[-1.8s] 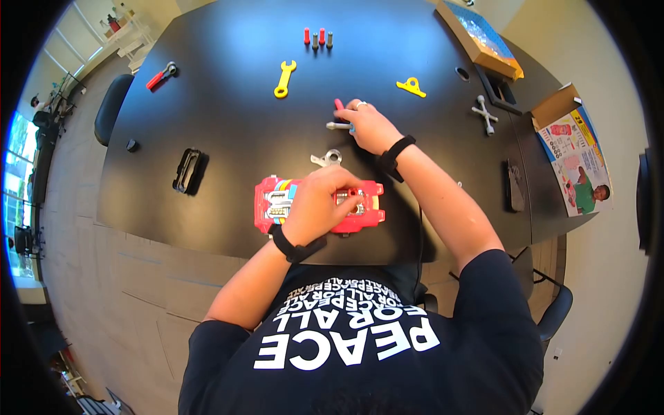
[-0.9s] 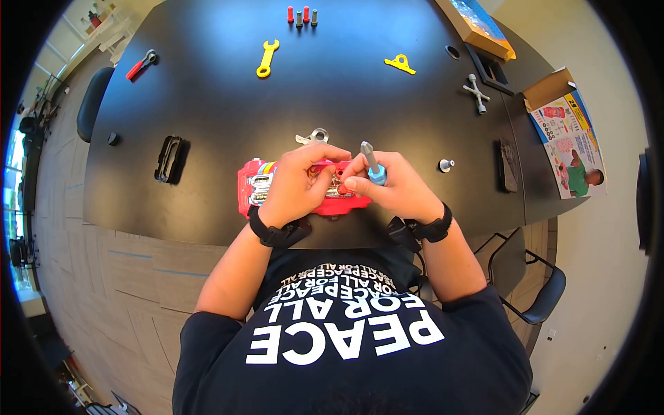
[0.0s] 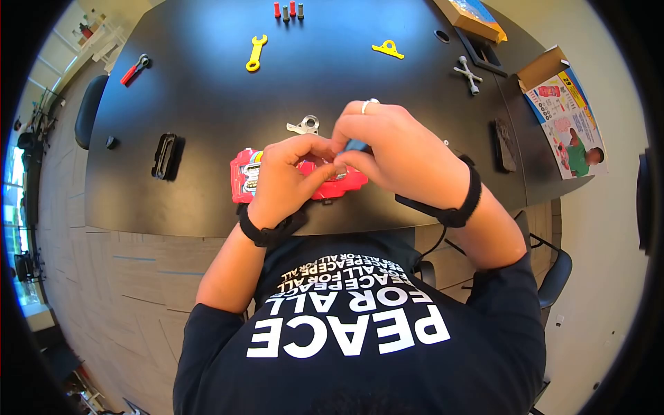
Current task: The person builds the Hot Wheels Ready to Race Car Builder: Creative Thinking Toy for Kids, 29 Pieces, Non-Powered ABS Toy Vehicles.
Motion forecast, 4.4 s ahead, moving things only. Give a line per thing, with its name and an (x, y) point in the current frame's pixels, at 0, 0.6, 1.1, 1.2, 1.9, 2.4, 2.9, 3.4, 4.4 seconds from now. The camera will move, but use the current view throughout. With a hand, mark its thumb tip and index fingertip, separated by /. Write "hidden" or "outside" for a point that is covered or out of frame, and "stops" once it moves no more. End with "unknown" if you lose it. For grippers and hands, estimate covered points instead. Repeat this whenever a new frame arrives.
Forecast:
red toy car with yellow underside: (299, 174) (298, 175) (299, 174) (298, 174) (296, 174) (296, 173) (315, 168) (361, 166) (361, 146)
blue-handled toy screwdriver: (355, 146) (339, 150) (339, 154) (337, 159) (336, 165) (381, 135) (403, 189) (429, 184) (420, 179)
red plastic screw: hidden hidden hidden hidden hidden (331, 171) (353, 169) (404, 161) hidden
silver bumper piece with ring: (304, 127) (304, 127) (304, 127) (304, 127) (304, 127) (304, 127) (304, 127) (313, 131) (325, 156)
left hand: (339, 165)/(335, 149) (336, 169)/(341, 143) (331, 169)/(340, 143) (333, 172)/(341, 146) (331, 173)/(340, 156) (332, 183)/(334, 145) (315, 197)/(315, 141) (300, 138)/(321, 114) (307, 157)/(314, 149)
right hand: (347, 158)/(349, 146) (330, 163)/(341, 136) (340, 161)/(343, 129) (330, 167)/(336, 132) (337, 163)/(335, 141) (395, 140)/(392, 124) (382, 185)/(391, 168) (408, 176)/(416, 161) (390, 185)/(393, 162)

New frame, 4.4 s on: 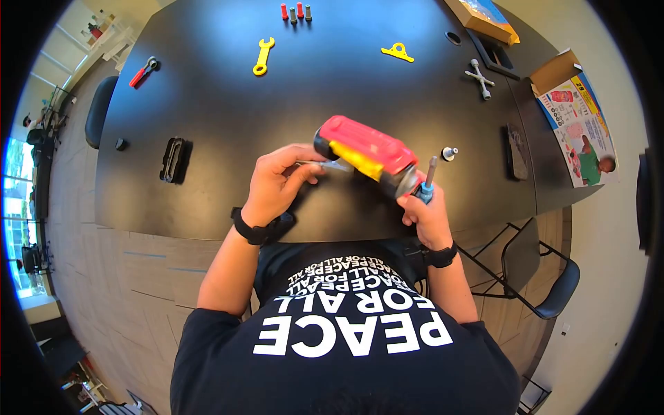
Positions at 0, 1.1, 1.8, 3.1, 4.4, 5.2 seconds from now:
red toy car with yellow underside: (367, 154) (344, 158) (334, 166) (319, 187) (333, 200) (334, 207)
blue-handled toy screwdriver: (426, 189) (404, 193) (394, 210) (417, 216) (375, 163) (385, 177)
silver bumper piece with ring: (330, 165) (314, 114) (308, 113) (307, 125) (333, 148) (332, 153)
short gray screw with wide head: (448, 154) (448, 154) (448, 154) (448, 154) (336, 161) (336, 165)
left hand: (311, 165)/(319, 157) (305, 107)/(306, 113) (301, 103)/(292, 94) (306, 141)/(302, 127) (335, 173)/(340, 139) (334, 174)/(337, 141)
right hand: (395, 195)/(400, 170) (381, 191)/(380, 188) (370, 219)/(370, 217) (389, 214)/(393, 217) (344, 168)/(352, 143) (401, 199)/(395, 190)

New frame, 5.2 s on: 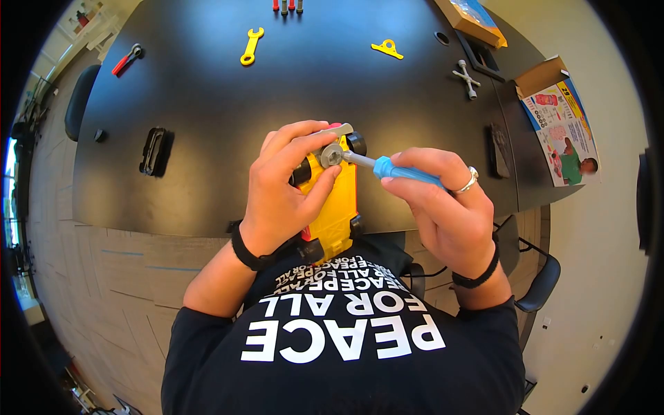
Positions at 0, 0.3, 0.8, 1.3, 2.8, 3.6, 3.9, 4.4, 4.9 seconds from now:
red toy car with yellow underside: (328, 199) (328, 197) (329, 199) (331, 199) hidden (314, 167) (331, 151) (336, 121) (331, 105)
blue-handled toy screwdriver: (385, 168) (381, 174) (377, 172) (379, 178) (377, 180) (394, 208) (411, 173) (407, 146) (407, 136)
silver bumper piece with ring: (331, 143) (330, 142) (333, 143) (336, 144) hidden (263, 163) hidden hidden hidden
short gray screw with wide head: (333, 156) (331, 155) (334, 156) (335, 156) hidden (266, 179) hidden hidden hidden
right hand: (400, 192)/(396, 181) (401, 199)/(398, 195) (379, 185)/(397, 163) (372, 182)/(395, 167) (394, 194)/(385, 171) (394, 178)/(365, 184) (390, 165)/(386, 146) (378, 139)/(395, 121) (397, 133)/(403, 117)

